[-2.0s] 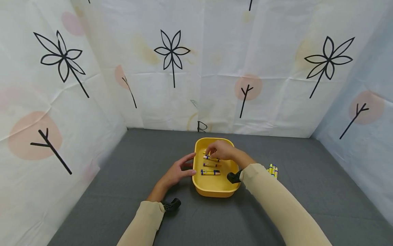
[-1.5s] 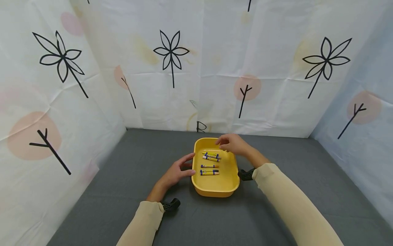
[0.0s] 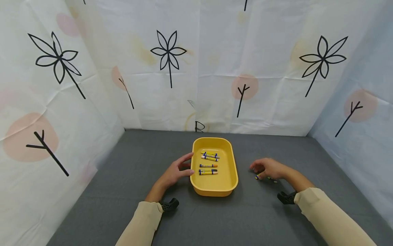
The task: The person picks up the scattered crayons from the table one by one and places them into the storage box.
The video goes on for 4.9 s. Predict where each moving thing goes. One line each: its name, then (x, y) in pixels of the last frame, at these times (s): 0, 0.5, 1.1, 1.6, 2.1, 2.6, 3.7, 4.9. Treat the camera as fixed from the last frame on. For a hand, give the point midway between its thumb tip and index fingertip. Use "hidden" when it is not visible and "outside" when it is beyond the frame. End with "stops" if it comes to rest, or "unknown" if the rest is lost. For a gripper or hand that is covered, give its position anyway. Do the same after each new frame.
yellow-wrapped crayon with dark reddish tip: (259, 176) (258, 174) (257, 169) (247, 151) (227, 142) (216, 147) (208, 163) (208, 163)
right hand: (254, 175) (254, 174) (249, 164) (240, 147) (222, 139) (210, 144) (226, 139) (266, 173)

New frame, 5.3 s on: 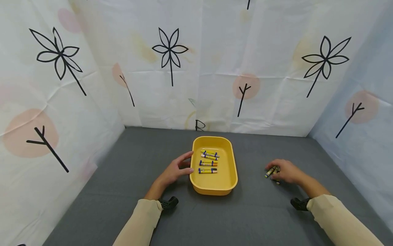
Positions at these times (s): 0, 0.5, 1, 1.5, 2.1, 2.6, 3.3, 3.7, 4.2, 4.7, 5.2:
yellow-wrapped crayon with green tip: (271, 172) (263, 171) (250, 154) (233, 144) (217, 148) (209, 155) (209, 160) stops
right hand: (269, 175) (260, 170) (246, 153) (229, 143) (212, 147) (206, 150) (227, 143) (244, 152) (256, 163) (263, 170) (268, 173)

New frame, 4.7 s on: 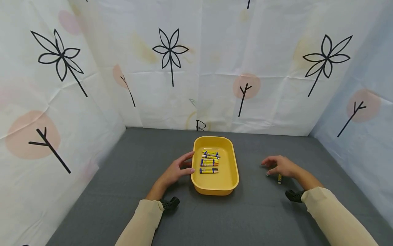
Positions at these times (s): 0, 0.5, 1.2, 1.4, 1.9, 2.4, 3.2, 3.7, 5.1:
yellow-wrapped crayon with light blue tip: (271, 172) (272, 171) (264, 168) (260, 163) (248, 152) (233, 144) (213, 154) (210, 166) (210, 166)
right hand: (264, 170) (269, 172) (262, 168) (258, 163) (246, 151) (230, 142) (210, 153) (211, 153) (266, 169)

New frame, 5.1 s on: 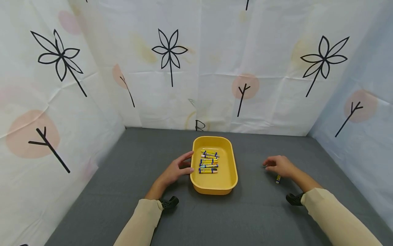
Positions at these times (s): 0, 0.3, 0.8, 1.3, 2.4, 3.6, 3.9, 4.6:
yellow-wrapped crayon with gray tip: (278, 178) (279, 178) (281, 180) (274, 178) (232, 147) (210, 169) (211, 184) hidden
right hand: (265, 168) (272, 172) (280, 180) (268, 176) (230, 147) (207, 165) (206, 163) (227, 152)

